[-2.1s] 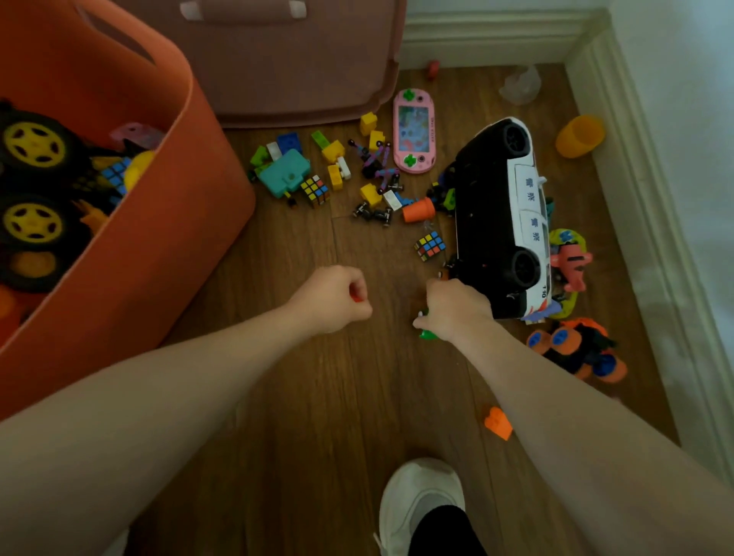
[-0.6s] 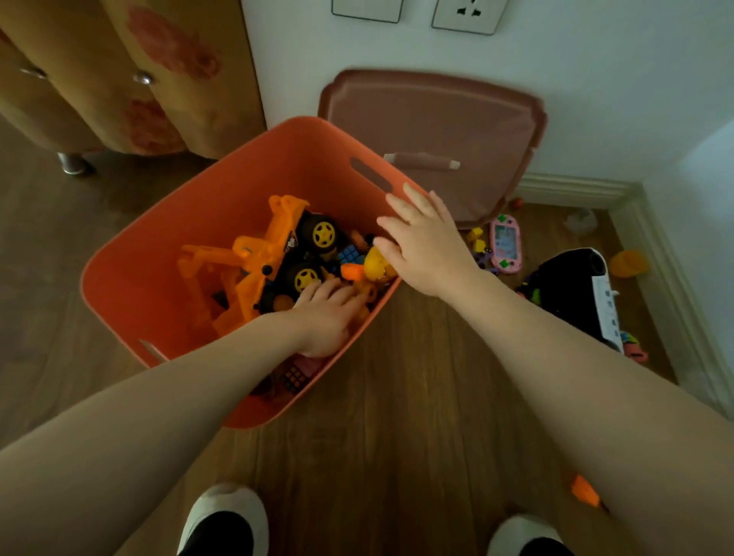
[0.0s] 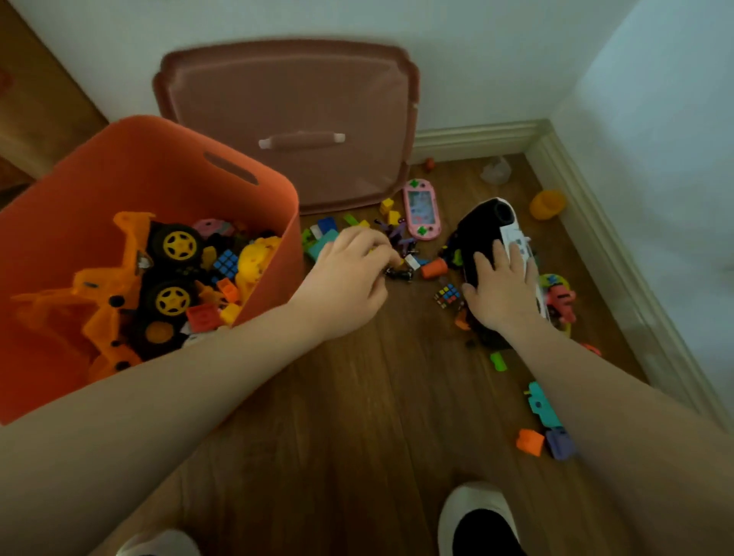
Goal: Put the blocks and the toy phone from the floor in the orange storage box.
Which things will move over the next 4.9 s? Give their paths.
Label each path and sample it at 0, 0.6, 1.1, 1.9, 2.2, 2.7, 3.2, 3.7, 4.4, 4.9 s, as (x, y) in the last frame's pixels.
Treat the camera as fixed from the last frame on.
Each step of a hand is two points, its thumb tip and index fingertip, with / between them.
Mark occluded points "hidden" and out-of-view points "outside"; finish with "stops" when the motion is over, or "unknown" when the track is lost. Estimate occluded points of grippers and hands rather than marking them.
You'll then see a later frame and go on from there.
white toy police car: (495, 261) (488, 273) (485, 269) (481, 276) (499, 278) (397, 167) (193, 212) (222, 249) (237, 256) (176, 225)
yellow block: (396, 259) (396, 259) (397, 272) (399, 291) (410, 269) (230, 212) hidden hidden hidden hidden
left hand: (380, 272)/(393, 254) (398, 283)/(408, 252) (390, 283)/(396, 273) (397, 293)/(396, 278) (417, 271)/(413, 261) (243, 217)/(251, 188) outside/(7, 278) (136, 333)/(76, 210) (190, 326)/(130, 232) (279, 276)/(279, 224)
right hand: (462, 279)/(476, 248) (487, 276)/(525, 236) (484, 270)/(520, 229) (475, 284)/(506, 229) (487, 292)/(512, 235) (409, 198)/(394, 114) (167, 263)/(106, 220) (197, 291)/(197, 168) (166, 228)/(215, 163) (320, 249)/(321, 204)

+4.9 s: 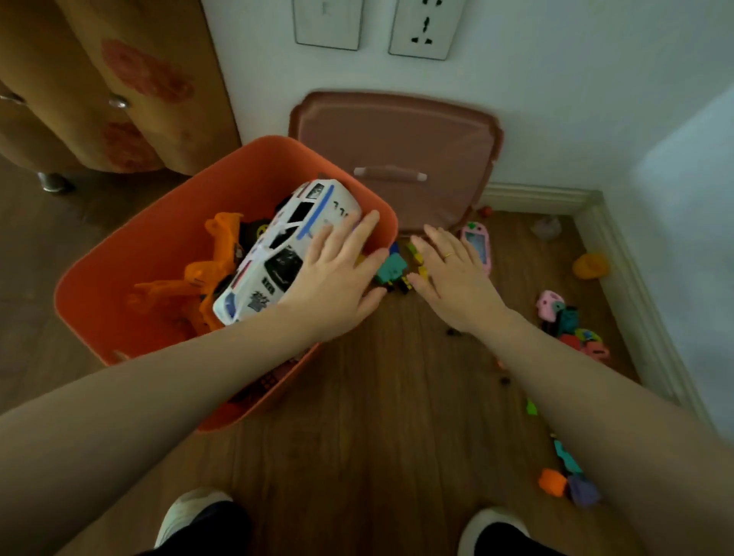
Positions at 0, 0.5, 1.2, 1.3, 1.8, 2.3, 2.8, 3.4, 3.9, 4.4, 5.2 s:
mini puzzle cube: (492, 329) (492, 329) (490, 333) (495, 337) (506, 326) (504, 335) (502, 344) (402, 257) (211, 255) hidden hidden
small orange cup: (475, 309) (475, 309) (475, 309) (475, 309) (475, 309) (465, 312) (455, 321) (354, 231) (200, 291) hidden hidden
mini puzzle cube and teal toy: (392, 271) (392, 271) (392, 271) (392, 271) (392, 271) (392, 271) (392, 271) hidden hidden hidden (405, 278)
left hand: (385, 286)/(390, 244) (443, 318)/(449, 296) (457, 330)/(458, 298) (456, 326)/(453, 301) (439, 321)/(439, 309) (466, 317)/(457, 295) (465, 327)/(456, 315) (374, 230)/(373, 237) (206, 305)/(199, 287) (269, 288)/(273, 239) (411, 286)/(418, 263)
right hand: (411, 270)/(414, 233) (521, 346)/(522, 330) (483, 335)/(488, 315) (489, 337)/(495, 323) (492, 320)/(497, 319) (469, 321)/(469, 311) (488, 318)/(489, 317) (393, 222)/(381, 228) (199, 264)/(180, 247) (286, 254)/(283, 213) (468, 301)/(463, 271)

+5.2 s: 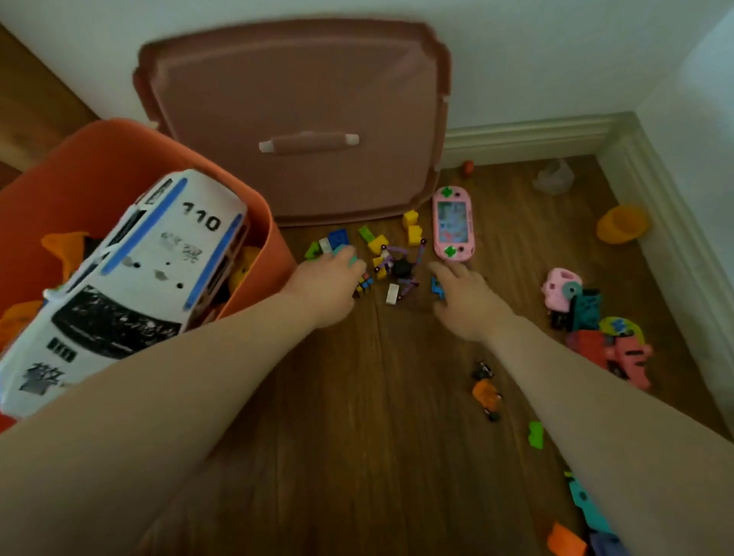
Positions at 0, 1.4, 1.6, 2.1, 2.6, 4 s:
mini puzzle cube and teal toy: (358, 275) (307, 330) (231, 336) outside hidden hidden
purple and black spider toy: (401, 268) (406, 309) (359, 292) (126, 295) (100, 282) hidden
yellow and white blocks: (381, 264) (381, 264) (381, 264) hidden hidden (379, 335)
left hand: (351, 291)/(362, 258) (328, 311)/(330, 289) (251, 324)/(263, 285) outside (7, 363)/outside (335, 321)/(332, 275)
right hand: (435, 300)/(430, 259) (398, 274)/(374, 290) (341, 261)/(316, 281) (58, 241)/(33, 255) (49, 285)/(97, 270) (368, 327)/(381, 269)

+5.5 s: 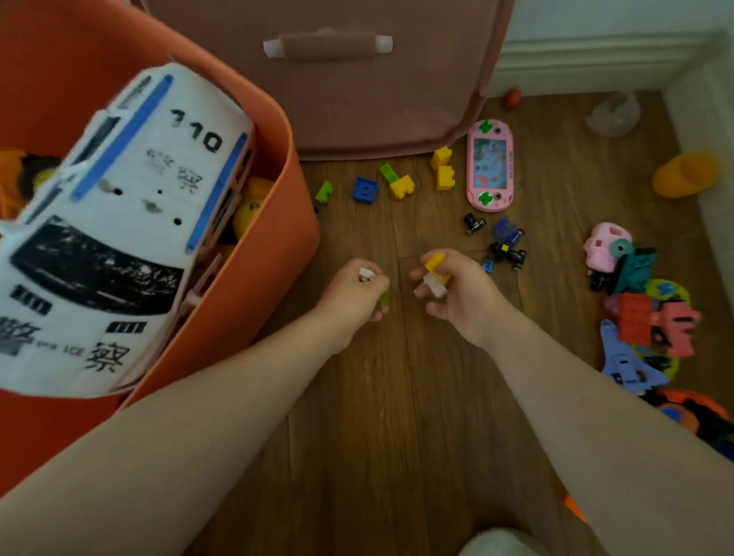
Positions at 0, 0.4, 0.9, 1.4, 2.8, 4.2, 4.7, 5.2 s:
white and green blocks: (372, 284) (349, 288) outside hidden hidden hidden hidden hidden
yellow and white blocks: (436, 273) (405, 276) outside outside hidden hidden hidden hidden
blue and green blocks: (365, 190) (365, 190) (365, 190) (365, 190) (365, 190) (349, 274) (325, 278) (126, 219)
yellow and green blocks: (398, 183) (398, 183) (398, 183) (398, 183) (398, 183) (429, 255) (425, 251) (281, 215)
tiny white piece: hidden (406, 322) hidden hidden hidden (429, 283) (419, 251) (228, 172)
left hand: (387, 279)/(388, 277) (391, 241)/(385, 278) outside outside (287, 237)/(283, 209) (346, 278)/(363, 271) (323, 279)/(340, 278) (207, 187)/(208, 231)
right hand: (427, 269)/(419, 261) (395, 241)/(390, 246) outside outside (408, 244)/(406, 220) (415, 282)/(435, 271) (416, 255)/(428, 239) (252, 188)/(255, 184)

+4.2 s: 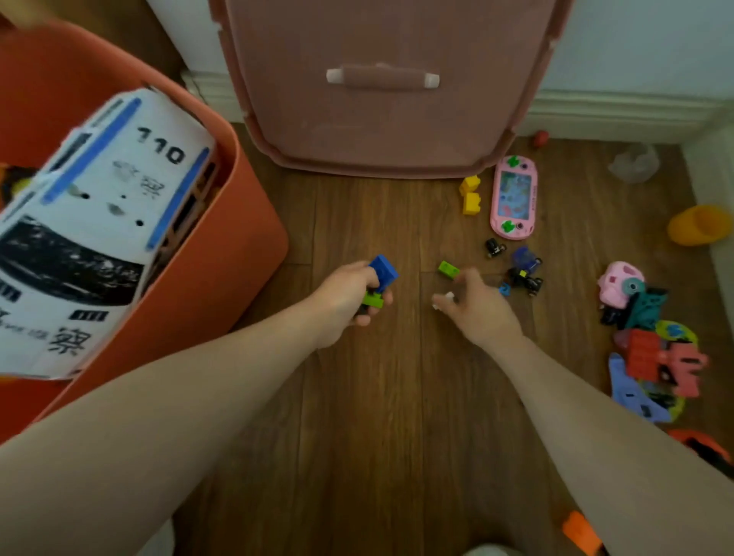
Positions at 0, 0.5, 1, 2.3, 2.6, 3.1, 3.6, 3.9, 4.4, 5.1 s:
blue and green blocks: (380, 279) (358, 279) (210, 200) hidden hidden hidden hidden hidden hidden hidden
yellow and green blocks: (451, 272) (446, 269) (330, 217) hidden hidden hidden hidden hidden hidden hidden
tiny white piece: (450, 297) (443, 267) (306, 174) hidden hidden hidden hidden hidden hidden hidden
small translucent orange car: hidden hidden hidden (524, 381) (524, 381) (527, 372) (558, 343) (561, 321) (557, 345) (551, 378)
small blue toy piece: (505, 289) (505, 289) (505, 289) (505, 289) (505, 289) (505, 289) (506, 289) (494, 292) (486, 258) hidden
black and yellow toy chassis: (524, 280) (524, 280) (524, 280) (524, 280) (524, 280) (524, 280) (524, 280) (524, 280) (515, 284) (546, 333)
left hand: (374, 282)/(391, 278) (355, 280)/(372, 281) (294, 183)/(285, 220) (269, 202)/(311, 145) (436, 325)/(461, 295) (480, 314)/(503, 273) (494, 303)/(501, 275) (484, 296)/(483, 280) (494, 257)/(482, 262) (471, 300)/(472, 293)
right hand: (435, 295)/(454, 288) (438, 271)/(451, 258) (309, 191)/(313, 188) (396, 184)/(393, 176) (580, 298)/(565, 295) (505, 373)/(514, 331) (549, 320)/(547, 316) (552, 276)/(549, 288) (518, 285)/(532, 278) (529, 335)/(542, 345)

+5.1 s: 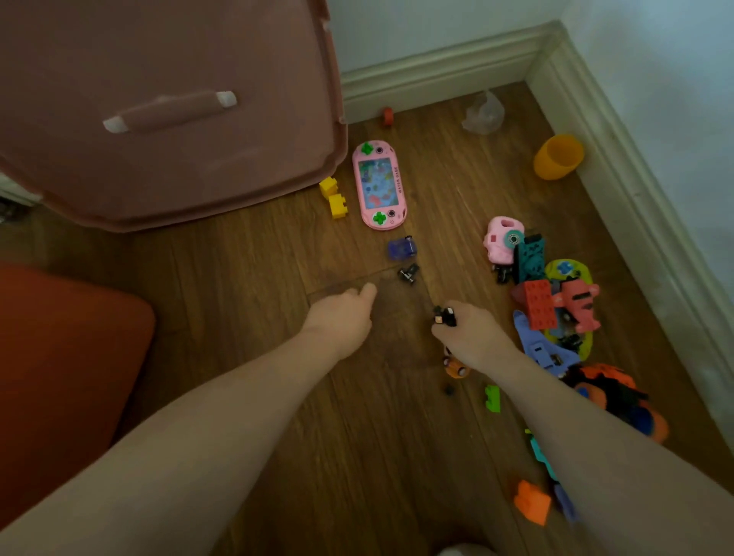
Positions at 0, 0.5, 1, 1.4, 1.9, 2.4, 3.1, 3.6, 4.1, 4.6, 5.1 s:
small translucent orange car: (455, 365) (499, 353) (395, 374) outside outside outside hidden hidden hidden hidden hidden
black and yellow toy chassis: (445, 316) (498, 297) (386, 304) outside outside hidden hidden hidden hidden hidden hidden
small black wheel piece: (408, 273) (299, 287) (58, 319) outside hidden hidden hidden hidden hidden hidden hidden
small green block: (493, 398) (493, 398) (493, 398) (493, 398) (493, 398) (493, 398) (493, 398) (542, 390) (596, 380) (658, 370) hidden
purple toy airplane: (542, 349) (542, 349) (542, 349) (542, 349) (542, 349) (542, 349) (542, 349) (542, 349) (548, 347) (529, 342) (441, 333)
orange and black monster truck: (617, 399) (617, 399) (617, 399) (617, 399) (617, 399) (617, 399) (617, 399) (617, 399) (642, 370) (634, 367) (554, 329)
left hand: (366, 307)/(367, 297) (401, 286)/(404, 264) (350, 286)/(317, 338) outside outside outside/(32, 354) (420, 385)/(444, 357) (444, 396)/(451, 376) (533, 356)/(514, 352) (538, 357)/(521, 373) (444, 363)/(421, 367)
right hand: (432, 323)/(443, 331) (478, 307)/(495, 316) (370, 314)/(383, 330) outside outside (167, 253)/(154, 282) (514, 378)/(520, 368) (509, 384)/(504, 365) (593, 368)/(632, 353) (617, 350)/(612, 346) (563, 294)/(559, 279)

